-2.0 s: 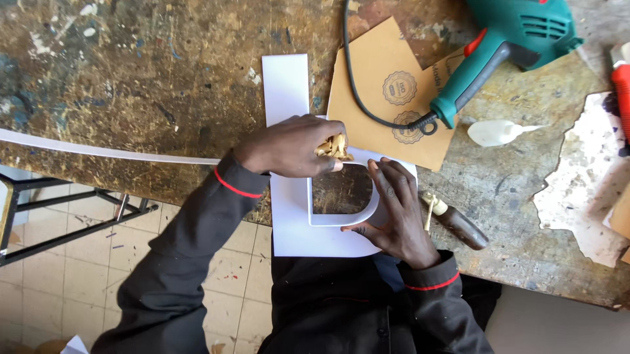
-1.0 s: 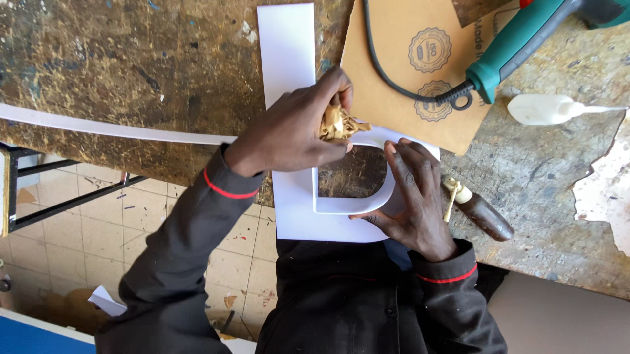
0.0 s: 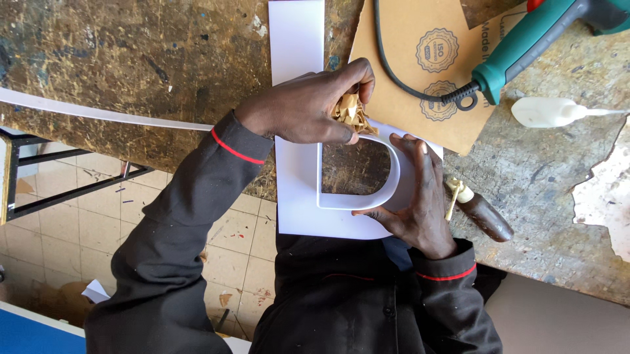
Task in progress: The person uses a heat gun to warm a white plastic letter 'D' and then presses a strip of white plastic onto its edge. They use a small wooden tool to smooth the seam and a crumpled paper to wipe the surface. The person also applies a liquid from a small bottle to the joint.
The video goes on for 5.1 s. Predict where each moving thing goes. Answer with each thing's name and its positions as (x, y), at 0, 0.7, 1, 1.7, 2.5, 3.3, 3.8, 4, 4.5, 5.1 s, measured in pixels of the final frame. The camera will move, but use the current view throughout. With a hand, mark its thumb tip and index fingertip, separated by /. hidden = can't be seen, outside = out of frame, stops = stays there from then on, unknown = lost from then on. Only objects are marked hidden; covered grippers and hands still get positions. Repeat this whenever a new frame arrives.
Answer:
white plastic letter: (298, 165) (292, 159) (288, 157) (283, 160) (275, 157) (300, 120) (299, 115) (299, 111) stops
long white plastic strip: (167, 123) (138, 86) (138, 82) (123, 75) (103, 65) (111, 41) (126, 42) stops
crumpled brown paper: (351, 114) (353, 110) (352, 113) (351, 113) (344, 113) (397, 100) stops
left hand: (354, 140)/(358, 103) (348, 143)/(368, 104) (346, 145)/(366, 110) (345, 150)/(363, 112) (349, 156)/(366, 105) (334, 152)/(341, 144) (331, 149)/(340, 142) (332, 144)/(345, 129) (334, 143)/(348, 128) (332, 144)/(344, 135)
right hand: (355, 212)/(409, 139) (328, 210)/(395, 158) (322, 208)/(388, 165) (320, 217)/(391, 174) (308, 222)/(366, 147) (369, 158)/(421, 105) (365, 176)/(372, 134) (361, 175)/(372, 134) (362, 173)/(366, 139) (351, 162)/(353, 127)

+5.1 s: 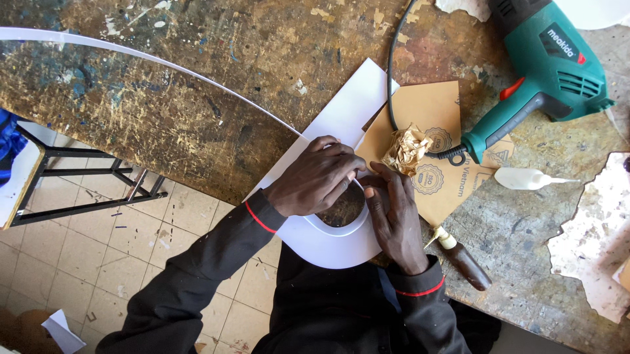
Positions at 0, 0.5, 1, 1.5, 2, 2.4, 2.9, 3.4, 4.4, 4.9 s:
white plastic letter: (333, 148) (334, 146) (333, 143) (336, 143) (338, 144) (342, 141) (347, 142) (333, 144) (341, 134) (342, 135)
long white plastic strip: (215, 84) (221, 85) (214, 82) (219, 84) (223, 83) (238, 88) (240, 84) (213, 79) (239, 74) (243, 78)
small white glue bottle: (523, 178) (523, 178) (523, 178) (523, 178) (523, 178) (523, 178) (537, 193) (427, 152) (389, 152) (387, 150)
left hand: (353, 175)/(363, 170) (344, 175)/(354, 178) (346, 180)/(349, 181) (350, 181)/(348, 181) (351, 179)/(346, 179) (351, 176)/(353, 177) (337, 170)/(346, 166) (334, 176)/(346, 167) (327, 162)/(337, 163) (326, 166)/(337, 158)
right hand: (368, 191)/(372, 164) (368, 191)/(358, 182) (368, 192)/(358, 184) (386, 187)/(376, 161) (373, 210)/(363, 189) (507, 215)/(532, 202) (519, 198)/(552, 165) (416, 156)/(428, 139) (372, 160)/(382, 140) (367, 158)/(376, 139)

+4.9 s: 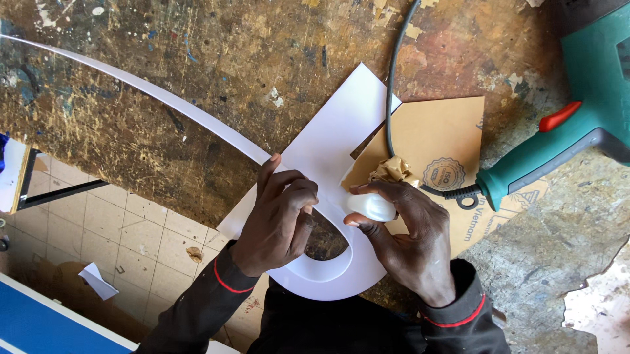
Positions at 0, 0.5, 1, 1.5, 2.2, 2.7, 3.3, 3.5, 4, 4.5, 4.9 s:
white plastic letter: (320, 172) (322, 173) (323, 174) (310, 195) (306, 204) (311, 197) (316, 194) (319, 185) (316, 186) (307, 196) (309, 195)
long white plastic strip: (187, 108) (190, 110) (192, 111) (142, 131) (130, 168) (148, 151) (147, 144) (165, 139) (156, 141) (172, 152) (176, 155)
small white glue bottle: (371, 206) (364, 207) (365, 206) (502, 234) (593, 248) stops
brown spray bottle with cream nozzle: (461, 319) (461, 319) (461, 319) (461, 319) (461, 319) (483, 303) (400, 195) (433, 230) (533, 250) (540, 336) (540, 336)
left hand: (299, 211)/(312, 205) (299, 206)/(307, 212) (299, 205)/(306, 204) (299, 216)/(312, 215) (312, 223)/(337, 224) (316, 219)/(340, 222) (317, 216)/(333, 209) (313, 214)/(326, 204) (318, 217)/(333, 212) (314, 219)/(335, 215) (312, 221)/(335, 223)
right hand: (345, 217)/(357, 192) (339, 216)/(351, 192) (343, 218)/(352, 197) (478, 244)/(527, 230) (549, 297)/(585, 308) (447, 301)/(480, 291) (391, 207)/(387, 227) (410, 205)/(403, 232) (498, 244)/(510, 226) (355, 226)/(349, 229) (362, 223)/(350, 223)

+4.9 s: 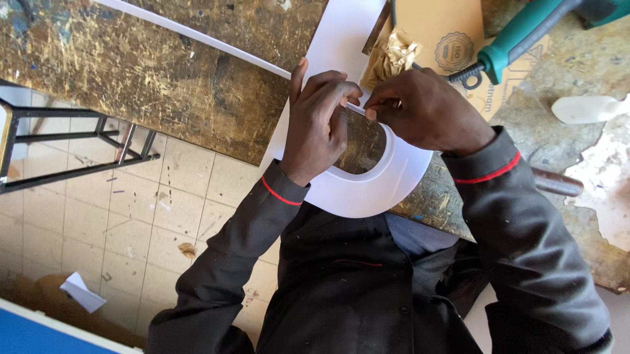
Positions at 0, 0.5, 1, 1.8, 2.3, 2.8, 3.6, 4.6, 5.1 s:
long white plastic strip: (197, 35) (188, 37) (182, 36) (183, 37) (188, 30) (190, 29) (187, 33) (172, 32) (168, 31)
left hand: (331, 110)/(356, 103) (338, 112)/(354, 118) (342, 108)/(357, 114) (348, 107)/(357, 119) (341, 110)/(356, 121) (341, 108)/(359, 117) (345, 177)/(351, 100) (303, 171)/(356, 117) (305, 170)/(355, 120)

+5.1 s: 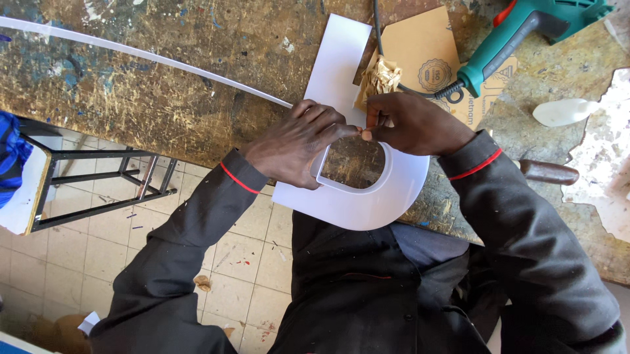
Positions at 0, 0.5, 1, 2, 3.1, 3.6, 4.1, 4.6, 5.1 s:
white plastic letter: (328, 111) (328, 109) (329, 118) (329, 122) (334, 120) (336, 123) (331, 127) (341, 129) (364, 113)
long white plastic strip: (199, 72) (201, 70) (197, 78) (182, 73) (216, 82) (215, 103) (204, 112) (213, 146) (254, 164)
crumpled brown paper: (382, 77) (382, 77) (382, 77) (382, 77) (456, 116) (441, 127) (463, 130) (600, 143) (600, 143)
brown spray bottle with cream nozzle: (544, 172) (544, 172) (544, 172) (544, 172) (544, 172) (544, 172) (544, 172) (544, 172) (520, 164)
left hand: (316, 183)/(357, 134) (317, 185)/(357, 124) (332, 193)/(364, 129) (329, 193)/(367, 133) (329, 195)/(369, 132) (333, 196)/(371, 134) (338, 200)/(367, 136) (369, 188)/(379, 121) (400, 172)/(404, 100)
right hand: (373, 131)/(373, 131) (372, 133)/(375, 130) (375, 134)/(375, 131) (390, 116)/(379, 114) (503, 122)/(504, 109) (473, 138)/(470, 119) (477, 141)/(483, 102) outside (504, 172)/(532, 149)

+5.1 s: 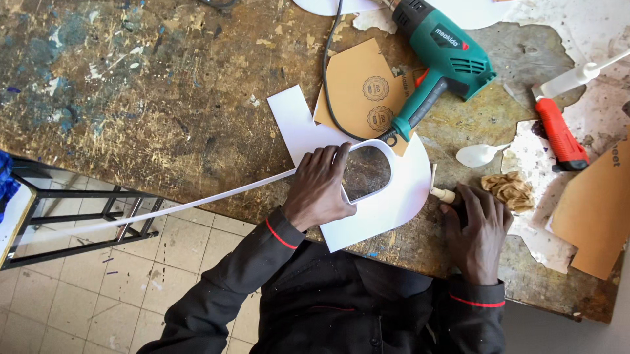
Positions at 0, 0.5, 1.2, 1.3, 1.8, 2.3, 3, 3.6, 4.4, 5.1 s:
white plastic letter: (315, 155) (315, 154) (313, 143) (313, 139) (315, 140) (316, 145) (314, 150) (313, 154) (314, 156) (307, 155)
long white plastic strip: (217, 197) (224, 207) (219, 156) (220, 156) (231, 181) (225, 184) (209, 192) (211, 219) (200, 215) (198, 209)
small white glue bottle: (477, 155) (477, 155) (477, 155) (477, 155) (477, 155) (477, 155) (477, 155) (477, 155) (454, 148) (374, 165)
brown spray bottle with cream nozzle: (455, 200) (474, 208) stops
left hand: (348, 206)/(347, 145) (347, 211)/(345, 142) (342, 144)/(342, 150) (347, 143)/(343, 148) (346, 150)/(349, 148) (346, 152)/(348, 157) (324, 162)/(337, 152) (318, 167)/(330, 161) (314, 167)/(326, 162) (315, 164)/(324, 161)
right hand: (440, 206)/(459, 186) (378, 201)/(399, 160) (355, 214)/(391, 148) (360, 208)/(390, 148) (368, 145)/(360, 144) (364, 142)/(360, 144) (374, 144)/(374, 129) (406, 163)/(421, 141) (439, 156)/(457, 125) (362, 168)/(374, 152)

